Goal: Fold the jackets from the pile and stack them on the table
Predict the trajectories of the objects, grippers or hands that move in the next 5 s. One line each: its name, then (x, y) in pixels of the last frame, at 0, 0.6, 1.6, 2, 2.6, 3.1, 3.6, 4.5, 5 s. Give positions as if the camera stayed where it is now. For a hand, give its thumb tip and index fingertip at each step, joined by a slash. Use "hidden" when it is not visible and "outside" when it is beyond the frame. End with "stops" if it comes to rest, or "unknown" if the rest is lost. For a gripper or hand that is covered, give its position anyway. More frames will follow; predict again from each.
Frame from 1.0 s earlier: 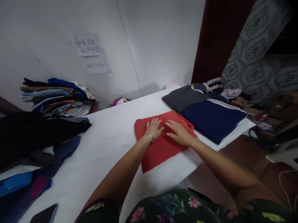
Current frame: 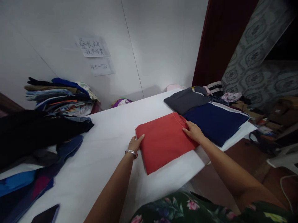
red folded jacket: (165, 140) (145, 150) stops
right hand: (183, 128)/(184, 121) (167, 132)/(167, 122) (141, 147)/(138, 141) (145, 125)/(146, 122) (150, 123)/(153, 123) (164, 149)/(160, 138) (176, 159)/(167, 151) (161, 160)/(155, 147) (158, 145)/(159, 135)

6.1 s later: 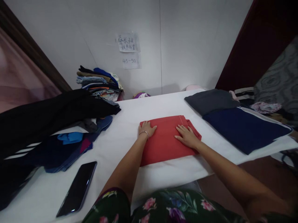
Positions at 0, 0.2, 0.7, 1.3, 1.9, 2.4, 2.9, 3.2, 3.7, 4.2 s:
left hand: (156, 125)/(150, 123) (153, 126)/(150, 124) (151, 138)/(141, 131) (149, 142)/(139, 134) (148, 142)/(140, 135) (148, 144)/(140, 136) (147, 144)/(140, 137) (146, 140)/(145, 140) (145, 126)/(143, 131) (148, 126)/(142, 126)
right hand: (175, 134)/(176, 127) (183, 139)/(184, 130) (196, 142)/(198, 134) (196, 146)/(197, 134) (196, 146)/(195, 138) (163, 135)/(163, 126) unknown

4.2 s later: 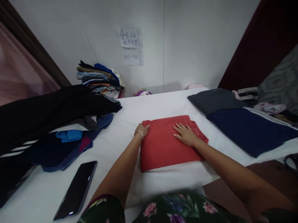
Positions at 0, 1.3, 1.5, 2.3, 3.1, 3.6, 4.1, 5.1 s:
red folded jacket: (171, 141) (172, 140) (172, 141) (173, 140) (175, 139) (171, 138) (174, 125) (174, 126)
left hand: (150, 124)/(144, 125) (149, 131)/(141, 128) (151, 132)/(141, 129) (152, 142)/(143, 136) (149, 128)/(143, 127) (147, 127)/(140, 123) (153, 139)/(151, 140) (153, 135)/(150, 139)
right hand: (173, 134)/(173, 127) (199, 138)/(201, 130) (199, 139)/(205, 131) (201, 140)/(206, 130) (199, 138)/(204, 128) (196, 126)/(198, 115) (181, 107)/(180, 101) (196, 144)/(198, 137)

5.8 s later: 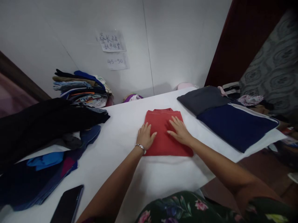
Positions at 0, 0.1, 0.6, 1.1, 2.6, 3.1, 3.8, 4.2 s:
red folded jacket: (166, 133) (166, 133) (166, 133) (166, 133) (160, 134) (173, 137) (246, 88) (231, 115)
right hand: (169, 131)/(169, 120) (162, 129)/(163, 120) (157, 124)/(158, 117) (164, 118)/(165, 113) (175, 122)/(172, 122) (187, 123)/(183, 117) (269, 96)/(264, 91) (250, 125)/(252, 120)

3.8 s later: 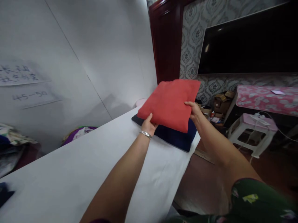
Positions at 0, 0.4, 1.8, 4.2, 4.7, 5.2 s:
red folded jacket: (170, 103) (175, 123) (171, 139) stops
black zip jacket with white stripes: (5, 195) (5, 195) (5, 195) hidden outside outside
left hand: (152, 115)/(153, 114) (164, 125)/(161, 127) (158, 157)/(157, 157) outside (136, 168)/(143, 167) (109, 183)/(115, 186)
right hand: (185, 105)/(181, 103) (188, 127)/(188, 122) (161, 127)/(161, 124) unknown

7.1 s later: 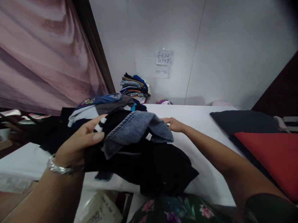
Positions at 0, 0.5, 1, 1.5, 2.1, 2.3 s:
black zip jacket with white stripes: (144, 152) (175, 116) (178, 117) (181, 118) (175, 138) (175, 138)

